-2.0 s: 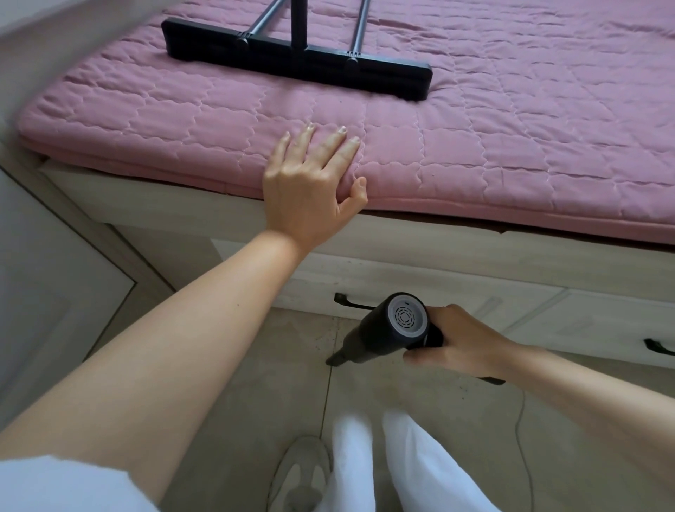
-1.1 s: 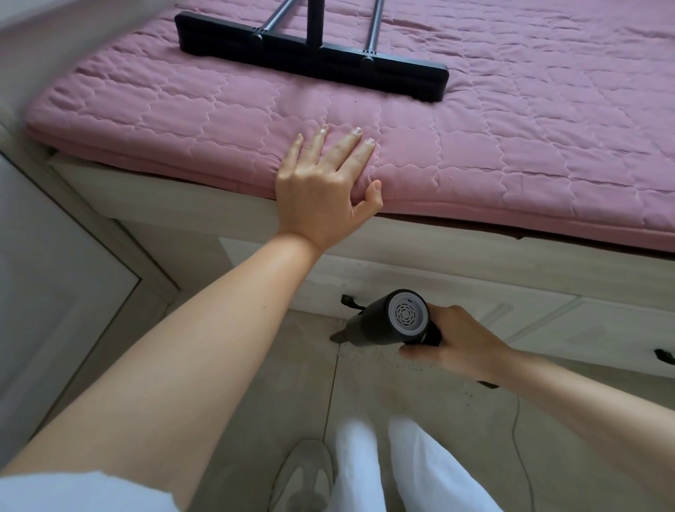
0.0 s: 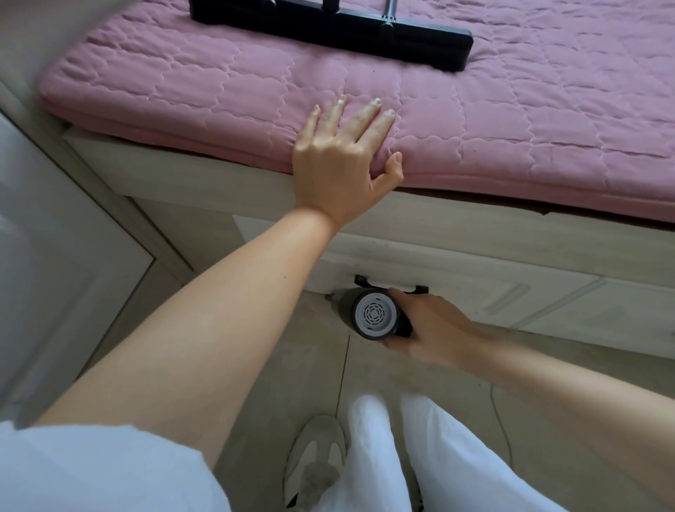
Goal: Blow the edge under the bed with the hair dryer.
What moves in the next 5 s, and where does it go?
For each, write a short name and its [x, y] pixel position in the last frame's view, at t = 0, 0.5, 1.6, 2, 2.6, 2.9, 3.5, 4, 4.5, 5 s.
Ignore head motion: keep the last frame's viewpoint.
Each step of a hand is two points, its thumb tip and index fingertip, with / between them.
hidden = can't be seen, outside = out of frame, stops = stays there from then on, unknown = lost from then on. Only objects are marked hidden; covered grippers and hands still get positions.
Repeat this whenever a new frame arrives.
black hair dryer: [371, 312] [368, 303] [420, 307] [424, 305] [435, 318] [444, 327] [470, 348] [468, 328] [464, 335] [464, 311]
left hand: [383, 146]/[379, 112] [382, 146]/[379, 112] [381, 147]/[381, 109] [383, 146]/[381, 107] [380, 145]/[381, 108] [381, 144]/[381, 104] [436, 153]/[437, 113] stops
right hand: [380, 336]/[376, 303] [377, 329]/[375, 296] [432, 339]/[423, 304] [440, 333]/[446, 320] [454, 343]/[468, 333] [468, 352]/[474, 343] [498, 369]/[506, 354] [496, 351]/[510, 337] [491, 360]/[503, 346] [480, 340]/[488, 321]

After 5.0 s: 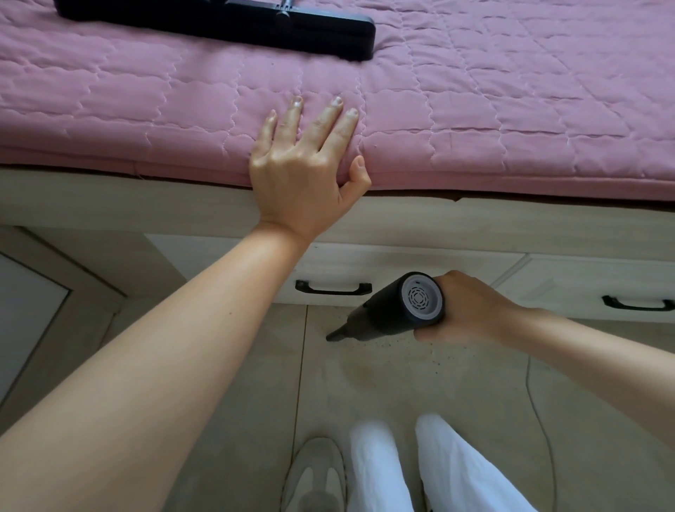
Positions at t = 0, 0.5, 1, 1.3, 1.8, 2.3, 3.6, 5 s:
black hair dryer: [399, 306] [400, 313] [395, 312] [382, 311] [375, 312] [403, 308] [418, 313] [404, 321]
right hand: [417, 334]/[421, 314] [413, 340]/[412, 313] [408, 338]/[400, 307] [390, 337]/[383, 302] [387, 340]/[375, 302] [417, 334]/[403, 303] [434, 340]/[442, 324] [414, 345]/[405, 311]

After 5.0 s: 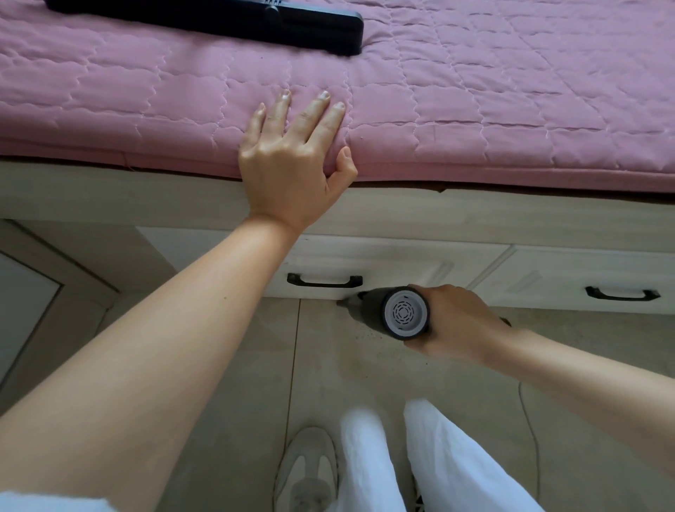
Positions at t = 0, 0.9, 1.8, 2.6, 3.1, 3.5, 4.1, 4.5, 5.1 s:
black hair dryer: [392, 310] [423, 302] [420, 311] [460, 328] [470, 331] [459, 316] [452, 311] [457, 316] [476, 317]
left hand: [330, 141]/[329, 102] [329, 141]/[328, 101] [328, 141]/[329, 100] [433, 135]/[414, 99] [425, 146]/[414, 107] stops
right hand: [402, 334]/[394, 301] [434, 331]/[441, 311] [439, 336]/[449, 322] [487, 356]/[488, 342] [500, 358]/[506, 345] [479, 345]/[488, 330] [466, 336]/[458, 310] [470, 343]/[457, 306] [493, 344]/[495, 325]

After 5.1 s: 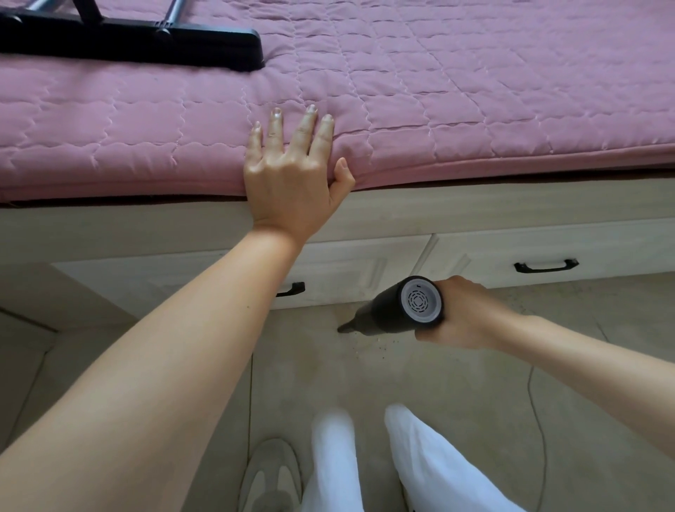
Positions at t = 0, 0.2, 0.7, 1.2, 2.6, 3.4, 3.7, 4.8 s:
black hair dryer: [402, 307] [398, 305] [404, 313] [407, 309] [395, 275] [421, 303] [428, 298] [456, 297]
left hand: [324, 151]/[312, 113] [325, 152]/[313, 115] [325, 152]/[313, 114] [325, 152]/[313, 115] [322, 146]/[318, 119] [366, 138]/[353, 107] [371, 145]/[356, 111] [370, 145]/[361, 110]
right hand: [419, 331]/[420, 313] [417, 330]/[415, 309] [425, 334]/[429, 321] [429, 331]/[434, 317] [417, 293]/[416, 275] [447, 317]/[446, 300] [453, 311]/[455, 295] [477, 317]/[488, 304]

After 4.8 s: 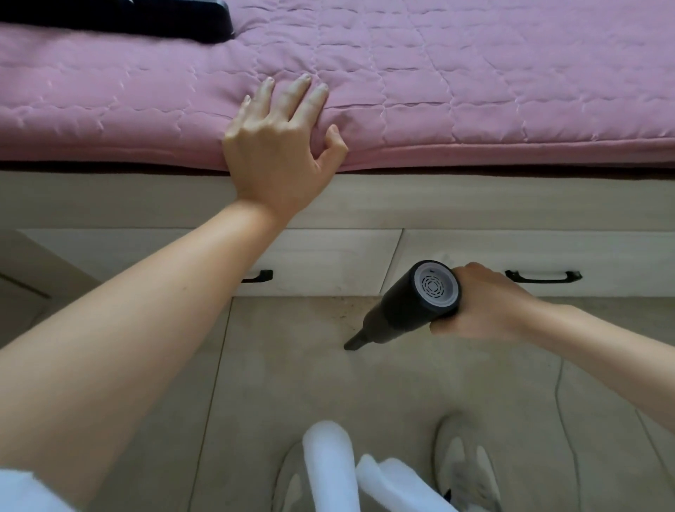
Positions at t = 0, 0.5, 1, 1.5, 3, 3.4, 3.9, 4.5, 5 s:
black hair dryer: [413, 299] [403, 287] [408, 284] [397, 294] [409, 306] [424, 290] [421, 293] [419, 290] [430, 297]
right hand: [434, 323]/[446, 310] [420, 312]/[431, 298] [423, 313]/[432, 299] [409, 321]/[416, 305] [417, 329]/[416, 300] [440, 314]/[451, 300] [435, 316]/[447, 301] [431, 310]/[438, 289] [447, 321]/[461, 307]

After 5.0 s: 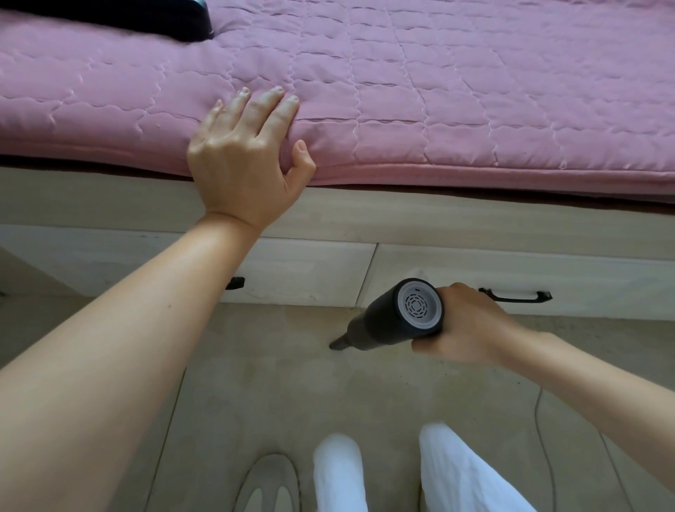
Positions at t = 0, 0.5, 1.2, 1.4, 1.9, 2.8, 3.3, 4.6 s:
black hair dryer: [400, 315] [397, 323] [407, 321] [408, 327] [417, 323] [432, 337] [413, 335] [392, 343]
left hand: [289, 135]/[283, 91] [289, 136]/[284, 93] [288, 136]/[283, 93] [289, 137]/[284, 93] [287, 135]/[282, 93] [356, 143]/[346, 108] stops
right hand: [416, 340]/[429, 327] [412, 348]/[423, 333] [430, 347]/[444, 335] [432, 352]/[445, 339] [440, 348]/[455, 337] [452, 363]/[463, 346] [426, 359]/[415, 324] [402, 365]/[410, 342]

